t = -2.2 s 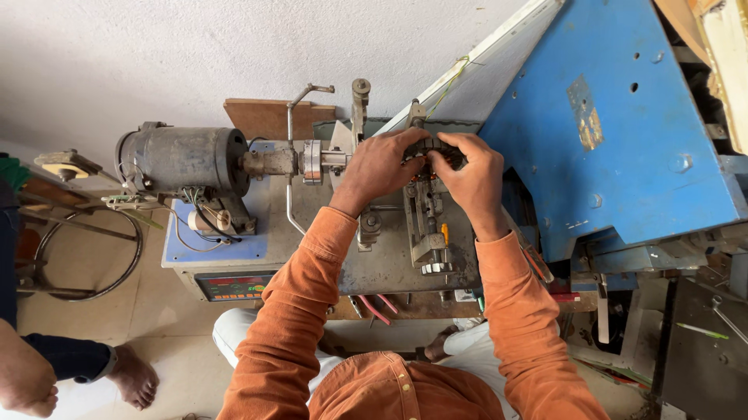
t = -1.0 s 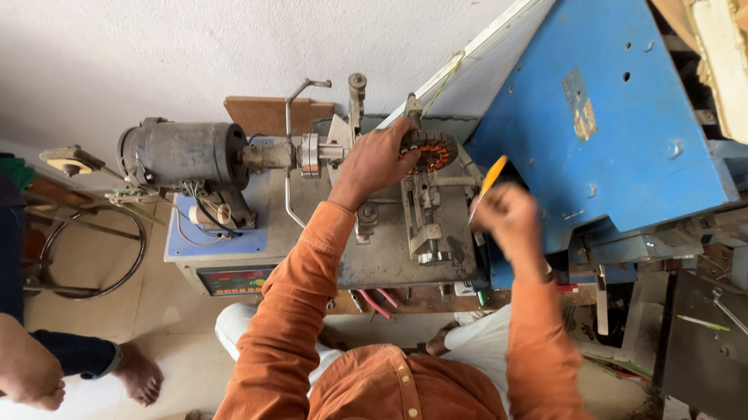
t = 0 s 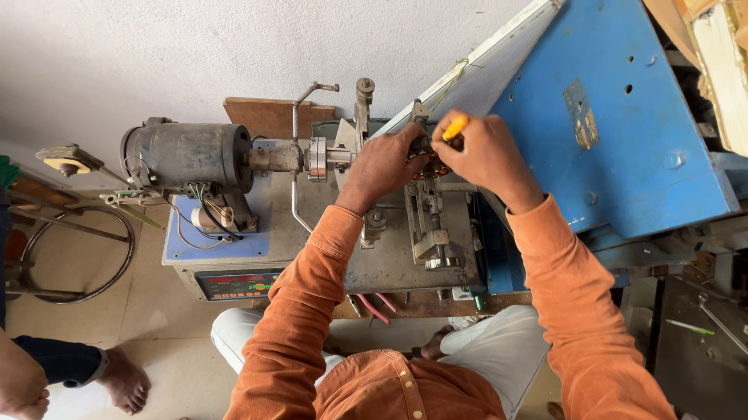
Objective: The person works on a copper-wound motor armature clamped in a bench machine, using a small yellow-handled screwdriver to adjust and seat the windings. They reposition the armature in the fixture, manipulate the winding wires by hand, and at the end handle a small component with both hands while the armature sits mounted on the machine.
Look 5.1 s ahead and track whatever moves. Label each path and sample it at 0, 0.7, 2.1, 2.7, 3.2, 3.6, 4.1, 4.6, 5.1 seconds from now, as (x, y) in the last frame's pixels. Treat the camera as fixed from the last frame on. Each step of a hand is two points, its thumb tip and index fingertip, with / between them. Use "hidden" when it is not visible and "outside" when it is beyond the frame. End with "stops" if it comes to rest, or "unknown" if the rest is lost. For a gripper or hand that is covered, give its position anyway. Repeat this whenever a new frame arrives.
small yellow-handled screwdriver: (452, 129) (473, 140) (483, 172) (437, 226) stops
copper-wound motor armature: (429, 156) (439, 143) (446, 147) (449, 161) (447, 163) (445, 162) stops
small white insulation piece: hidden hidden hidden hidden hidden hidden hidden (420, 325) (440, 314)
left hand: (424, 159)/(417, 136) (432, 147)/(430, 128) (441, 150)/(438, 128) (444, 161)/(442, 136) (442, 161)/(440, 137) (439, 159)/(437, 136) (438, 157)/(437, 136) (442, 153)/(439, 132) (466, 306)/(462, 290)
right hand: (433, 140)/(441, 133) (452, 138)/(459, 135) (472, 153)/(482, 153) (453, 275)/(454, 263) (346, 295)/(350, 267) (348, 292)/(356, 258) (360, 301)/(363, 262) (430, 333)/(428, 323) (470, 297)/(466, 297)

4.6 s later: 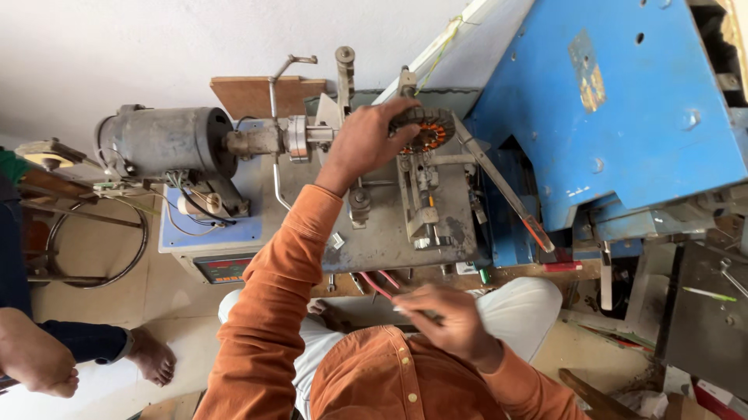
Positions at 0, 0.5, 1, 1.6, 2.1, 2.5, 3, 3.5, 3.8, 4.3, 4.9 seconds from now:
small yellow-handled screwdriver: (431, 203) (431, 203) (431, 203) (431, 203) (431, 203) (431, 203) (431, 203) (431, 203) (431, 203) (431, 203) (479, 191)
copper-wound motor armature: (421, 131) (418, 132) (418, 132) (418, 132) (416, 134) (414, 115) (409, 107) (403, 110) (397, 114) (393, 120) (410, 125)
small white insulation piece: (400, 308) (419, 296) (440, 284) (452, 239) (436, 126) (420, 110) (412, 106) (401, 108) (392, 110) (450, 130) (435, 203)
left hand: (417, 125)/(414, 102) (442, 289)/(439, 272) (428, 285)/(429, 276) (443, 238)/(442, 232) (408, 126)/(407, 103) (404, 118)/(404, 97) (403, 114)/(401, 94) (400, 115)/(398, 95) (396, 117)/(394, 100) (389, 115)/(386, 96) (399, 125)/(399, 106)
right hand: (410, 315)/(407, 306) (451, 278)/(447, 278) (441, 288)/(449, 270) (460, 236)/(466, 234) (439, 126)/(442, 123) (428, 117)/(431, 116) (423, 114)/(426, 112) (414, 114)/(416, 107) (408, 115)/(408, 109) (463, 140)/(466, 139) (433, 245)/(435, 230)

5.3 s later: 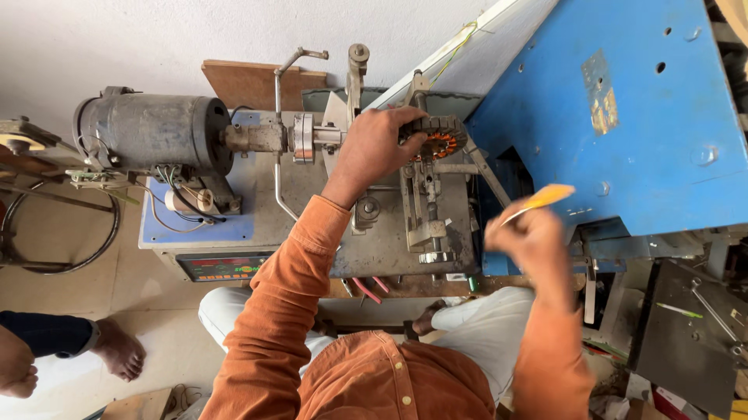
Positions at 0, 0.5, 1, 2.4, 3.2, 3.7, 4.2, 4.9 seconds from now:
small yellow-handled screwdriver: (534, 203) (496, 112) (480, 141) (480, 107) (470, 117) (480, 141) (511, 144) (466, 178)
right hand: (490, 230)/(492, 227) (451, 126)/(457, 122) (442, 133)/(450, 132) (436, 125)/(448, 121) (430, 125)/(442, 122) (443, 134)/(446, 129) (472, 138)/(474, 134) (446, 143)/(457, 148)

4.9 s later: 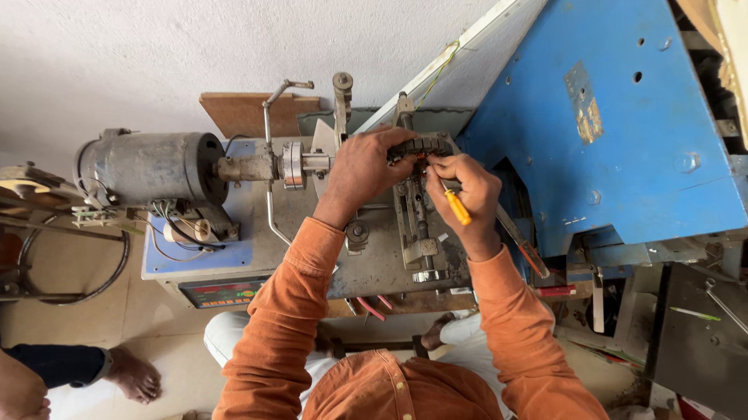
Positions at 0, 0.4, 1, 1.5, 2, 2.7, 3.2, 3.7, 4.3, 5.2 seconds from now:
small yellow-handled screwdriver: (452, 199) (529, 226) hidden hidden (414, 234) stops
copper-wound motor armature: (420, 154) (423, 169) (424, 174) (425, 166) (419, 159) (415, 154) (413, 152) (412, 153) (411, 151) (404, 151)
small white insulation piece: (442, 237) (442, 237) (442, 237) (438, 204) (433, 156) (423, 157) (422, 157) (423, 158) (419, 155) hidden
right hand: (429, 167)/(440, 171) (476, 203)/(485, 202) (443, 261)/(446, 255) (466, 232)/(466, 227) (439, 159)/(441, 152) (427, 161)/(426, 161) (428, 159)/(427, 161) (428, 159)/(427, 160) (421, 158)/(423, 154) (411, 160)/(412, 157)

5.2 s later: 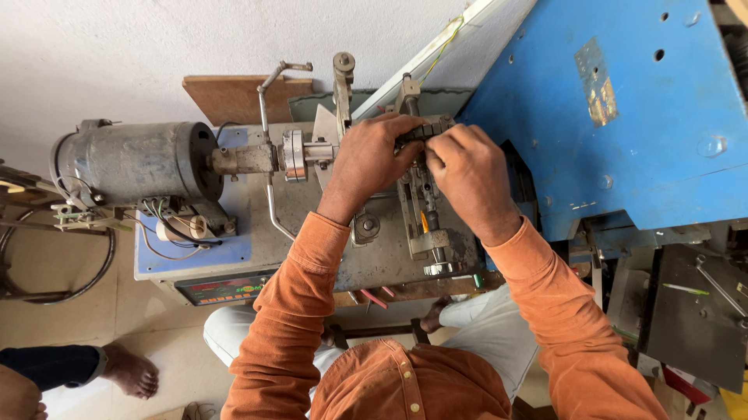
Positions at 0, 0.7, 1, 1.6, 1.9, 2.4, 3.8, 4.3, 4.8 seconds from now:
small yellow-handled screwdriver: (424, 223) (424, 223) hidden hidden hidden hidden (491, 143) (502, 153) (519, 154)
copper-wound motor armature: (423, 138) (438, 148) (443, 148) (446, 148) (445, 148) (447, 159) (438, 153) (441, 144) (442, 153)
left hand: (417, 144)/(420, 121) (431, 156)/(424, 130) (433, 153)/(426, 132) (433, 155)/(436, 127) (432, 155)/(436, 127) (424, 155)/(429, 133) (429, 157)/(427, 130) (430, 151)/(429, 124) (433, 156)/(435, 128)
right hand: (432, 147)/(434, 144) (443, 154)/(451, 124) (445, 150)/(456, 127) (449, 147)/(461, 125) (447, 146)/(458, 126) (467, 144)/(472, 130) (453, 145)/(473, 137) (462, 146)/(478, 145) (480, 149)/(493, 147)

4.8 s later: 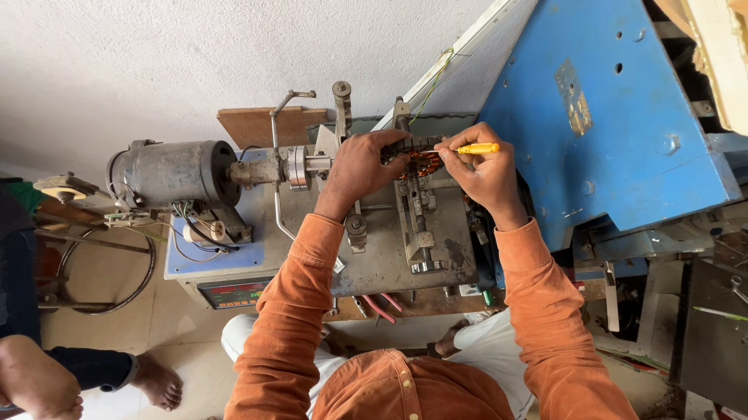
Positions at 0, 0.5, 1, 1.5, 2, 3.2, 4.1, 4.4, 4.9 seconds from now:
small yellow-handled screwdriver: (467, 149) (458, 177) (464, 167) (454, 130) (448, 126) hidden (435, 239) stops
copper-wound motor armature: (413, 156) (414, 154) (416, 155) (410, 149) (408, 148) (424, 169) (417, 170) stops
left hand: (404, 159)/(406, 135) (404, 157)/(411, 133) (415, 157)/(416, 135) (411, 154)/(412, 131) (410, 154)/(410, 129) (424, 162)/(423, 137) (356, 178)/(345, 147) (420, 348)/(424, 316) (441, 338)/(440, 319)
right hand: (443, 151)/(454, 148) (435, 167)/(448, 167) (438, 160)/(452, 161) (430, 139)/(447, 135) (423, 135)/(441, 130) (325, 296)/(317, 275) (347, 386)/(338, 382) (439, 334)/(439, 328) (444, 323)/(439, 318)

